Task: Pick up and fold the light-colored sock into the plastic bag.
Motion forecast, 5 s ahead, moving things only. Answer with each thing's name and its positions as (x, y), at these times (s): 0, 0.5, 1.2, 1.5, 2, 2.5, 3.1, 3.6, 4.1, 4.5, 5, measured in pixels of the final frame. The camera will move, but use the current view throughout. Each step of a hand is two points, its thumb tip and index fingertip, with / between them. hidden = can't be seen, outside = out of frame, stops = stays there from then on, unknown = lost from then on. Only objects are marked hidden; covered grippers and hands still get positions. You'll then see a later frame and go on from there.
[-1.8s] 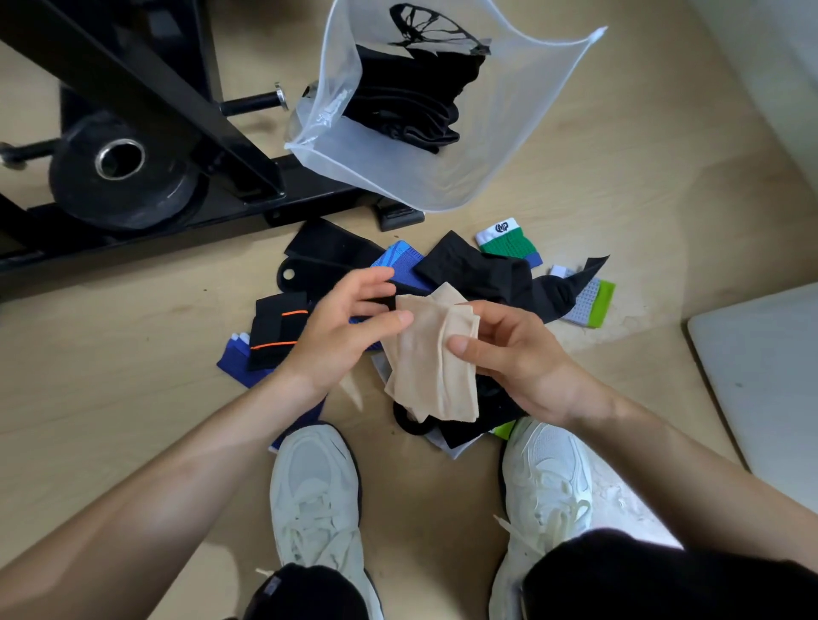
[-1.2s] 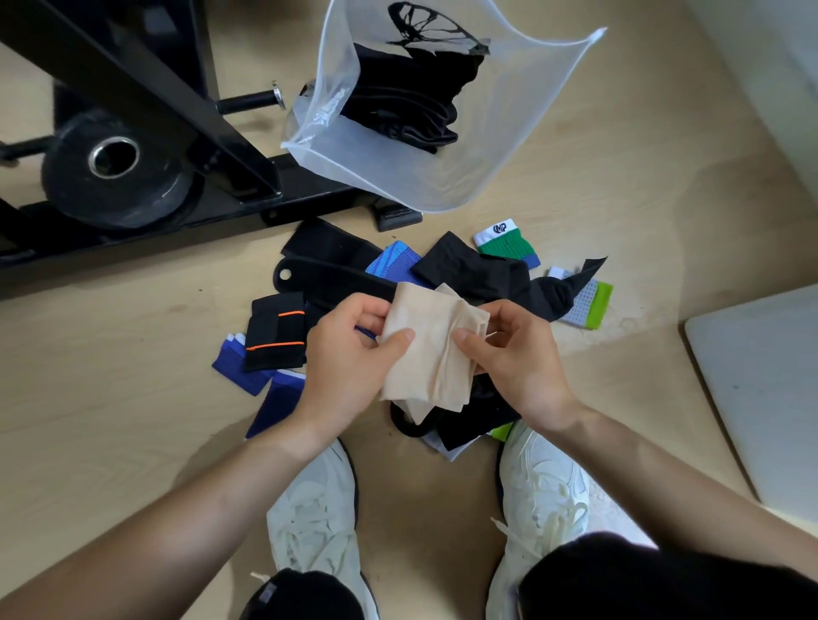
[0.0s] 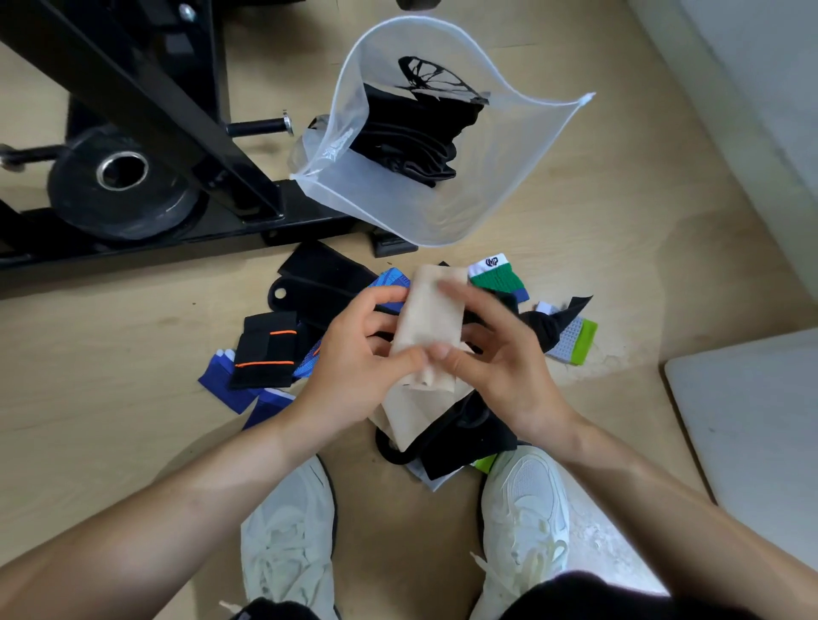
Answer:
beige sock: (431, 326) (464, 161) (416, 106) (370, 123) (515, 80) (516, 116) (501, 154) (520, 173) stops
beige sock: (415, 409) (415, 409) (415, 409) (415, 409) (415, 409) (415, 409) (415, 409) (415, 409) (430, 380) (432, 389) (442, 386)
translucent plastic bag: (428, 141) (432, 108) (438, 117) (440, 108) (513, 99) (578, 143) (572, 140) (571, 180) (564, 194) stops
left hand: (429, 352)/(411, 294) (353, 155)/(345, 122) (361, 150)/outside (339, 131)/outside (402, 42)/outside (475, 81)/(557, 27) (495, 153)/outside (481, 221)/(518, 92) (412, 379)/(396, 329) (421, 394)/(432, 373) (392, 396)/(374, 392)
right hand: (436, 344)/(446, 285) (463, 198)/(464, 144) (421, 130)/(415, 87) (387, 152)/(359, 114) (525, 120)/(519, 67) (548, 165)/(518, 135) (515, 187)/(501, 172) (528, 232)/(520, 204) (474, 392)/(474, 354) (439, 393)/(436, 321) (482, 370)/(496, 362)

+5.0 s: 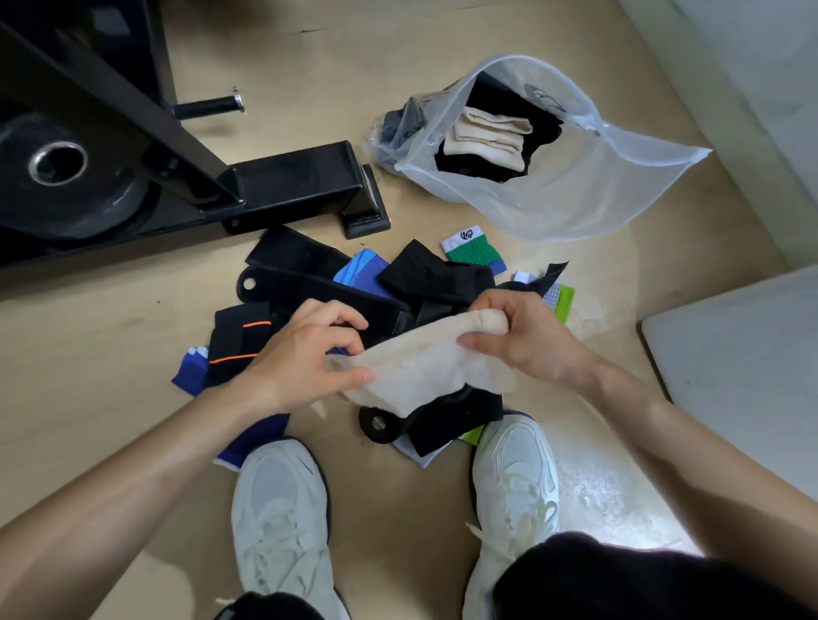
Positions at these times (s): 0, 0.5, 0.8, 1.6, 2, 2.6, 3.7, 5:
beige sock: (422, 362) (413, 351) (419, 356) (420, 386) (416, 370) (418, 341) (398, 360) (458, 331)
left hand: (372, 376)/(353, 374) (349, 337)/(347, 337) (396, 337)/(395, 327) (410, 387)/(414, 355) (383, 341)/(379, 335) (385, 328)/(388, 325) (381, 326)/(383, 328) (449, 329)/(450, 306)
right hand: (461, 342)/(475, 333) (472, 326)/(482, 322) (433, 347)/(435, 337) (432, 363)/(425, 353) (439, 355)/(446, 307) (453, 336)/(452, 309) (433, 365)/(420, 340) (483, 331)/(474, 322)

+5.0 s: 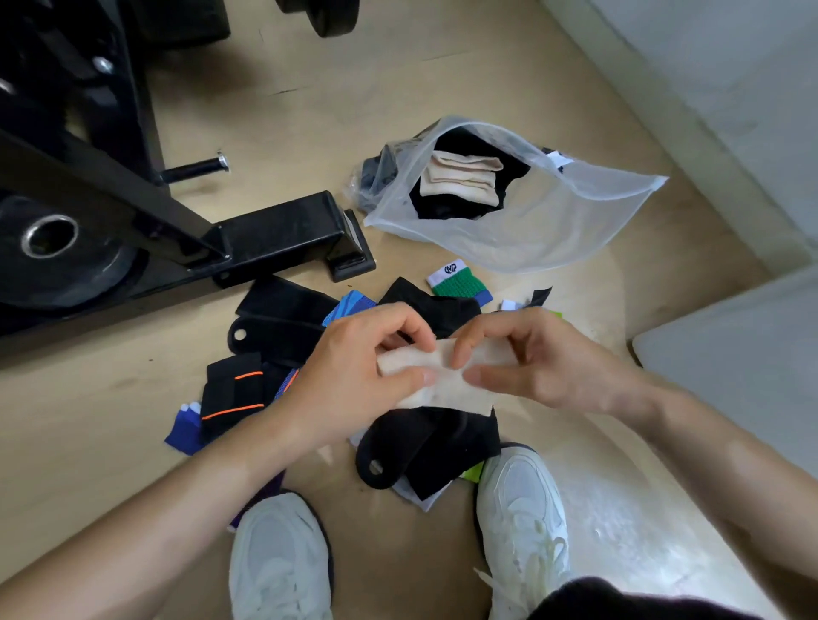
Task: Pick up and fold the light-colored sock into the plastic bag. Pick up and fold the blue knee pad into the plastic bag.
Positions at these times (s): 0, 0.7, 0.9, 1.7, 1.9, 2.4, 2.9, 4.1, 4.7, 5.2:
beige sock: (441, 376) (469, 181) (447, 173) (438, 171) (435, 181) stops
translucent plastic bag: (501, 194) (505, 181) (510, 161) (497, 169) (498, 181) (496, 190) stops
blue knee pad: (349, 308) (349, 308) (349, 308) (349, 308) (349, 308) (349, 308) (349, 308) (345, 362) (323, 352) (330, 384)
long black brace with holes: (403, 437) (403, 437) (403, 437) (403, 437) (403, 437) (403, 437) (430, 375) (402, 434) (404, 415) (401, 432)
left hand: (433, 373)/(431, 351) (423, 202)/(474, 78) (422, 199)/(480, 48) (434, 210)/(460, 37) (430, 221)/(451, 73) (402, 350)/(403, 324) (368, 358)/(369, 359) (358, 351)/(346, 338) (313, 326)/(309, 348) (319, 337)/(317, 351)
right hand: (467, 372)/(456, 365) (524, 213)/(496, 197) (501, 221)/(469, 192) (441, 205)/(441, 184) (447, 206)/(446, 184) (449, 381)/(456, 341) (481, 372)/(467, 347) (404, 418)/(408, 386) (405, 366)/(426, 377) (391, 391)/(401, 377)

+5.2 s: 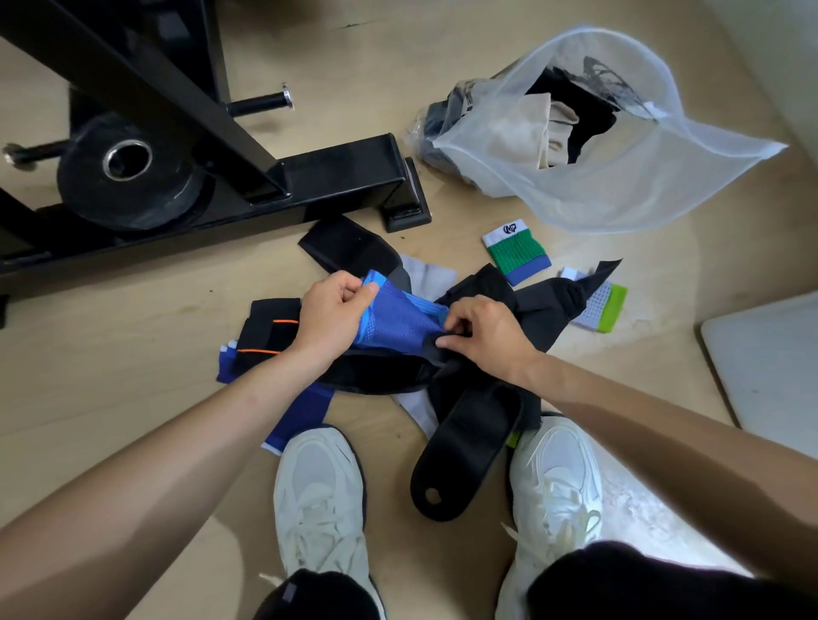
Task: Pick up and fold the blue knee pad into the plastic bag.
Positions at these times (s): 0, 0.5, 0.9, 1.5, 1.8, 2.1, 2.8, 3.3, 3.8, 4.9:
blue knee pad: (396, 320) (425, 320) (407, 339) (398, 311) (413, 305) (453, 321) (465, 349) (478, 349) (504, 308) (468, 336)
long black brace with holes: (454, 381) (450, 386) (453, 385) (464, 409) stops
black wrap strap: (348, 249) (348, 249) (348, 249) (348, 249) (348, 249) (348, 249) (382, 226) (384, 275) (333, 276) (333, 276)
left hand: (372, 283)/(369, 297) (441, 328)/(441, 300) (425, 317)/(411, 331) (413, 299)/(414, 298) (436, 287)/(430, 247) (425, 361)/(432, 327) (437, 288)/(453, 246) (373, 293)/(380, 250) (401, 314)/(397, 319) (385, 347)/(383, 328)
right hand: (437, 346)/(449, 333) (446, 340)/(453, 340) (459, 331)/(471, 343) (463, 336)/(473, 292) (458, 287)/(465, 279) (508, 353)/(505, 321) (519, 374)/(531, 373) (538, 342)/(538, 325) (589, 277)/(577, 283) (552, 290)/(561, 303)

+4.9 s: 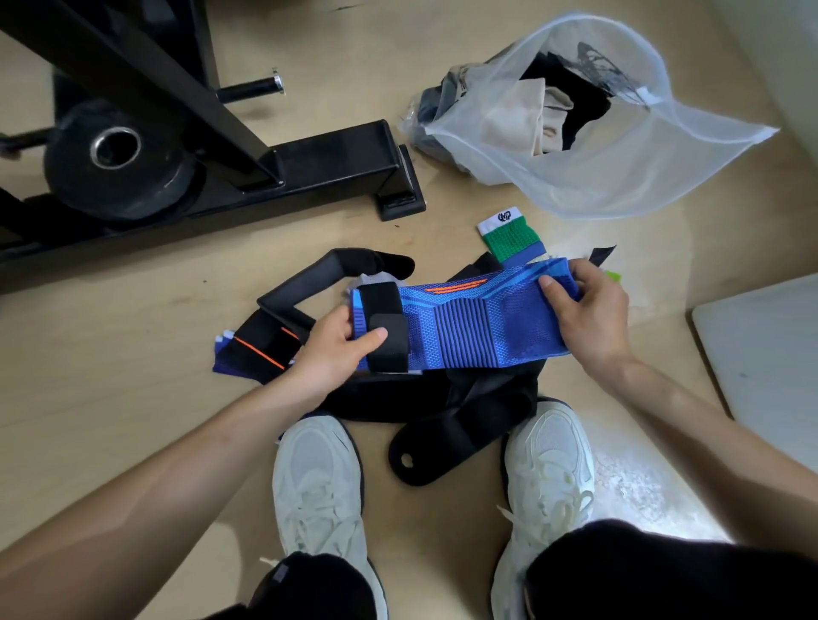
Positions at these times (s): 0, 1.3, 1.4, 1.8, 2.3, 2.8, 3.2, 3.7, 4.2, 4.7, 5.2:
translucent plastic bag: (579, 121) (579, 121) (579, 121) (579, 121) (579, 121) (579, 121) (579, 121) (579, 121) (569, 94) (551, 113) (545, 140)
blue knee pad: (463, 322) (450, 334) (458, 331) (462, 328) (460, 326) (458, 333) (501, 324) (623, 223) (544, 63) (502, 116) (507, 108)
left hand: (381, 335)/(379, 317) (448, 329)/(443, 289) (444, 326)/(449, 296) (404, 304)/(389, 267) (427, 335)/(408, 296) (454, 349)/(454, 310) (451, 304)/(470, 271) (521, 117)/(530, 88) (498, 108)/outside (501, 122)/outside (498, 157)/outside
right hand: (546, 276)/(554, 289) (451, 319)/(454, 294) (449, 319)/(456, 290) (474, 319)/(473, 281) (496, 324)/(507, 257) (462, 332)/(470, 281) (509, 317)/(512, 255) (641, 213)/(641, 154) (575, 109)/(551, 57) (509, 156)/(480, 127) (481, 137)/(485, 124)

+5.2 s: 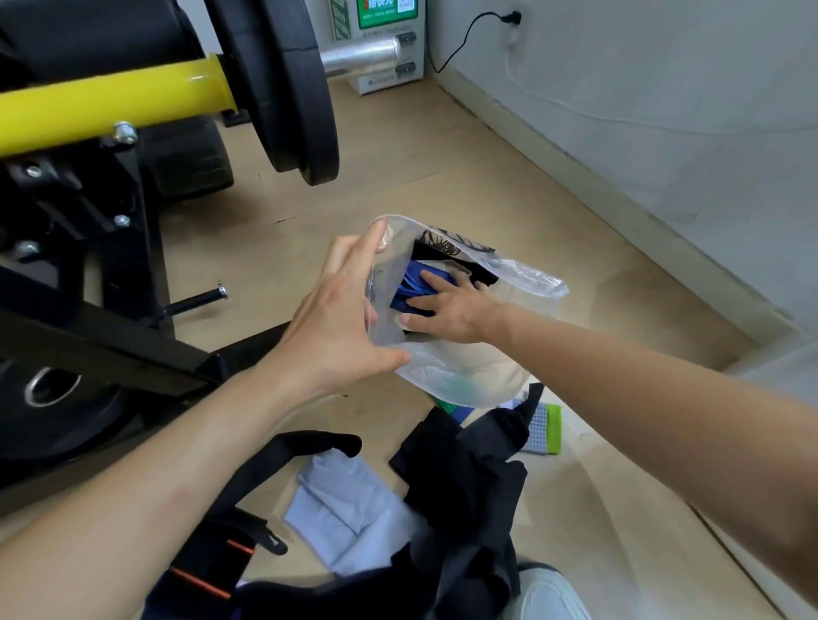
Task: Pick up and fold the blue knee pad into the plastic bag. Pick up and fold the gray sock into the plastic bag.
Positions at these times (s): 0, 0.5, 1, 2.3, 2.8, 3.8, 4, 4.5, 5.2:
translucent plastic bag: (454, 313) (466, 355) stops
blue knee pad: (419, 289) (441, 359) stops
gray sock: (348, 511) (348, 511) (348, 511) (349, 551) (322, 549) (375, 598) (388, 607) (400, 603) outside
long black brace with holes: (435, 588) (435, 588) (426, 614) outside outside stops
left hand: (407, 354)/(391, 222) (385, 444)/(383, 383) outside/(447, 531) (352, 518)/(333, 521) (340, 465)/(334, 463) (335, 526)/(338, 522) (372, 541)/(374, 535) (400, 577)/(417, 537) (403, 578)/(377, 554)
right hand: (401, 318)/(405, 302) (469, 467)/(466, 477) (464, 551)/(456, 497) (403, 577)/(399, 506) (375, 559)/(382, 548) (442, 515)/(433, 506) (432, 516)/(412, 512) (412, 561)/(408, 509) (442, 546)/(428, 500)

